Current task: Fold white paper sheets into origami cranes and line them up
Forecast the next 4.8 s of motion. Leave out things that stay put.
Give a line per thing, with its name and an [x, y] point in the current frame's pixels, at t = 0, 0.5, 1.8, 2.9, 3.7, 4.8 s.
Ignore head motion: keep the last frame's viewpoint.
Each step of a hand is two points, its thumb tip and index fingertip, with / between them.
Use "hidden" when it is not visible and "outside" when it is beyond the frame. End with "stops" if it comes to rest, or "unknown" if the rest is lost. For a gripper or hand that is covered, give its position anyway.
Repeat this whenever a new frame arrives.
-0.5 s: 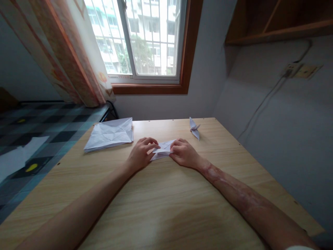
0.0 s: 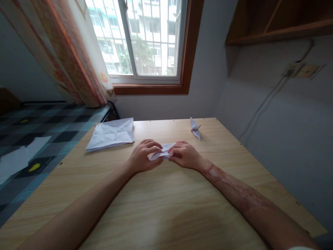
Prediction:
white paper origami crane: [164, 151] [165, 153] [169, 151] [168, 151] [170, 152] [170, 154]
left hand: [163, 158]/[163, 155] [162, 158]/[160, 160] [160, 158]/[166, 159] [162, 154]/[165, 153] [165, 166]/[171, 160] [165, 163]/[170, 159]
right hand: [169, 159]/[170, 159] [171, 154]/[172, 154] [176, 147]/[173, 145] [173, 151]/[171, 153] [173, 150]/[169, 144] [174, 152]/[172, 153]

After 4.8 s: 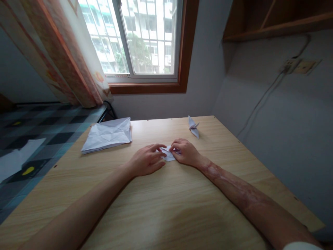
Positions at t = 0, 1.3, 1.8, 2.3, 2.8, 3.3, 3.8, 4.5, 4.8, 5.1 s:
left hand: [163, 163]/[168, 158] [158, 150]/[160, 150] [160, 153]/[162, 150] [162, 154]/[162, 154] [162, 157]/[167, 156] [163, 156]/[165, 158] [162, 156]/[165, 156] [164, 159]/[168, 158] [163, 156]/[166, 157] [163, 155]/[165, 156]
right hand: [172, 151]/[170, 153] [166, 166]/[163, 149] [169, 149]/[170, 151] [169, 146]/[177, 153] [171, 148]/[170, 146] [170, 154]/[169, 153] [171, 151]/[170, 151] [171, 151]/[165, 152] [167, 156]/[166, 154] [168, 153]/[168, 155]

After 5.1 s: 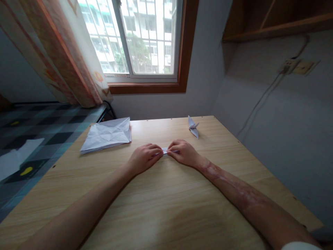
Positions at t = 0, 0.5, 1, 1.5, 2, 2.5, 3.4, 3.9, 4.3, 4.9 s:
white paper origami crane: [165, 151] [165, 151] [165, 151] [163, 145] [166, 146] [166, 152] stops
left hand: [163, 155]/[164, 156] [160, 151]/[164, 150] [160, 151]/[163, 149] [159, 149]/[156, 135] [166, 150]/[164, 149] [163, 148]/[164, 150] [164, 148]/[160, 143] [163, 146]/[160, 136] [162, 146]/[162, 141] [162, 146]/[164, 148]
right hand: [167, 153]/[168, 155] [171, 148]/[169, 149] [170, 150]/[167, 150] [173, 146]/[166, 145] [167, 148]/[172, 142] [165, 150]/[169, 148] [166, 148]/[169, 141] [166, 149]/[166, 139] [166, 150]/[165, 141] [165, 149]/[167, 149]

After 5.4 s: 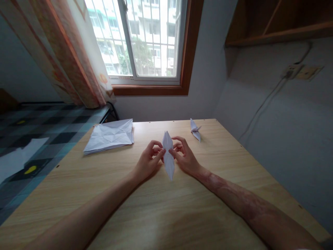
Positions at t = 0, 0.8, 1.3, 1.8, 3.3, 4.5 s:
left hand: [167, 151]/[162, 150] [167, 151]/[164, 153] [165, 148]/[162, 146] [166, 151]/[164, 147] [164, 148]/[165, 149] [161, 145]/[156, 144]
right hand: [169, 151]/[171, 140] [168, 151]/[168, 152] [167, 152]/[169, 157] [170, 150]/[169, 156] [170, 159]/[165, 147] [172, 154]/[168, 145]

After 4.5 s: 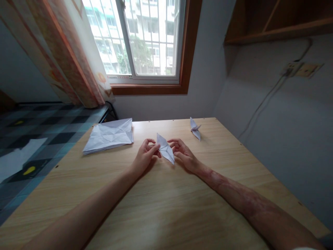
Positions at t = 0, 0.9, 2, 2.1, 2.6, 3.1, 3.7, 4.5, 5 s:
left hand: [161, 144]/[156, 144] [167, 153]/[165, 146] [165, 146]/[162, 155] [164, 145]/[160, 154] [164, 146]/[161, 154] [164, 145]/[160, 153] [163, 145]/[160, 153] [163, 145]/[160, 153] [165, 146]/[163, 152]
right hand: [172, 153]/[168, 143] [167, 152]/[168, 141] [176, 142]/[175, 144] [179, 141]/[178, 140] [176, 144]/[179, 141] [176, 144]/[178, 145] [177, 142]/[178, 140] [180, 140]/[178, 139] [177, 142]/[178, 141]

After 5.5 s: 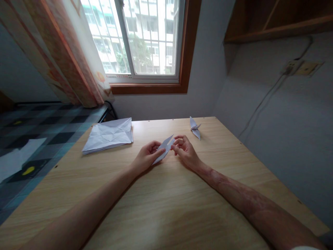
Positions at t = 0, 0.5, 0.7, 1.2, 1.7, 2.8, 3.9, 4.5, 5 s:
white paper origami crane: [165, 149] [167, 150] [167, 149] [168, 145] [164, 144] [165, 143] [184, 130] stops
left hand: [167, 150]/[165, 149] [167, 149]/[165, 150] [170, 153]/[168, 150] [169, 154]/[166, 144] [168, 151]/[166, 145] [161, 143]/[157, 149] [161, 144]/[159, 147] [162, 144]/[160, 147] [159, 144]/[158, 146]
right hand: [171, 146]/[174, 141] [171, 145]/[174, 153] [175, 141]/[178, 149] [178, 139]/[180, 148] [167, 151]/[168, 142] [177, 144]/[173, 142] [184, 137]/[183, 133] [186, 137]/[189, 138] [171, 155]/[167, 147]

